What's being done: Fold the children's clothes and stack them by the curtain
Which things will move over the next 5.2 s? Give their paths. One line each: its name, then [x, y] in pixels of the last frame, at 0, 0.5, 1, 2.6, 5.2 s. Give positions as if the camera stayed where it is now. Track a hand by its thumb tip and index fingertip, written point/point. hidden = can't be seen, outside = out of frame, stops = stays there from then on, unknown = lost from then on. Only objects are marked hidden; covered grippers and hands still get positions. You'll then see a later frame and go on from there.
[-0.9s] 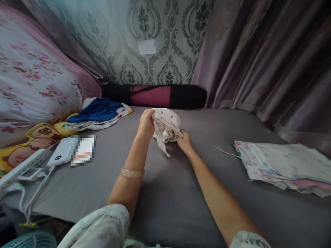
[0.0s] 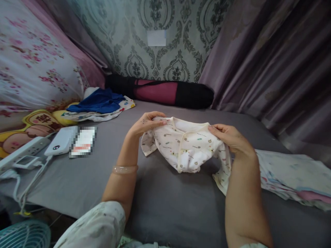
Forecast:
white patterned baby shirt: [185, 143] [185, 145] [186, 144] [182, 141] [178, 125]
left hand: [166, 123]/[167, 118] [168, 123]/[165, 122] [166, 119]/[164, 119] [157, 110]/[154, 113] [145, 94]/[145, 96]
right hand: [207, 128]/[206, 131] [205, 131]/[207, 131] [207, 128]/[207, 131] [212, 126]/[212, 128] [222, 102]/[216, 107]

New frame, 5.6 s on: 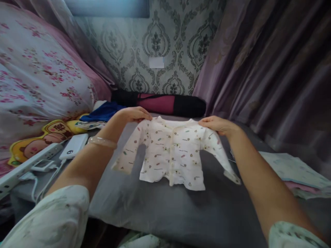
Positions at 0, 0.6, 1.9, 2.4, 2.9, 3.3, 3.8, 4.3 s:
white patterned baby shirt: [173, 150] [172, 158] [170, 147] [171, 145] [168, 141] stops
left hand: [152, 119]/[152, 120] [157, 133]/[158, 133] [163, 123]/[162, 124] [162, 125]/[160, 123] [186, 133]/[189, 132] [190, 136]/[191, 133] stops
right hand: [195, 124]/[197, 127] [190, 136]/[189, 137] [182, 126]/[182, 127] [188, 126]/[187, 130] [208, 144]/[210, 145] [211, 139]/[211, 139] [218, 142]/[215, 142] [190, 133]/[191, 131]

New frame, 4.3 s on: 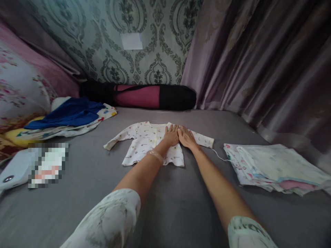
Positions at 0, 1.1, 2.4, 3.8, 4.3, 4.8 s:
left hand: [179, 135]/[179, 127] [181, 171]/[185, 168] [192, 172]/[185, 157] [127, 158]/[123, 160] [104, 139]/[103, 144] [117, 143]/[112, 145]
right hand: [179, 130]/[180, 127] [185, 139]/[180, 138] [184, 138]/[177, 131] [152, 158]/[162, 142] [153, 157]/[161, 143] [144, 129]/[141, 128]

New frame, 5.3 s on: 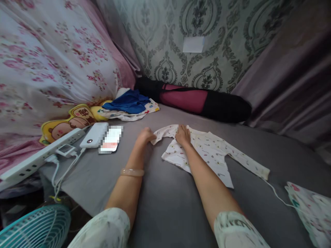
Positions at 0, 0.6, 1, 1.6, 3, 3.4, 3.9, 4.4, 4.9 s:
right hand: [179, 131]/[179, 126] [180, 129]/[178, 125] [173, 130]/[176, 125] [179, 138]/[178, 132] [160, 180]/[157, 167] [201, 158]/[203, 149] [205, 186]/[202, 169] [249, 170]/[237, 169] [267, 171]/[260, 166]

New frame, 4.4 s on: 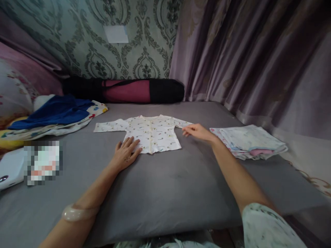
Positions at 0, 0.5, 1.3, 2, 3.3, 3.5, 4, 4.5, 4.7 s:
right hand: [185, 130]/[181, 133] [200, 127]/[198, 126] [194, 119]/[194, 119] unknown

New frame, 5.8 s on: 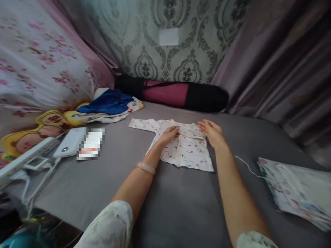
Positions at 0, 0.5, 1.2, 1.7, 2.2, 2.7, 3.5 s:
left hand: [179, 127]/[180, 127] [181, 127]/[180, 126] [175, 131]/[176, 130] [176, 133]/[178, 128] [175, 134]/[177, 129] [174, 135]/[177, 131] [160, 122]/[159, 120]
right hand: [205, 122]/[203, 121] [208, 129]/[205, 126] [197, 135]/[199, 129] [191, 132]/[194, 126] [177, 133]/[176, 127] [189, 133]/[194, 128] [184, 126]/[191, 124]

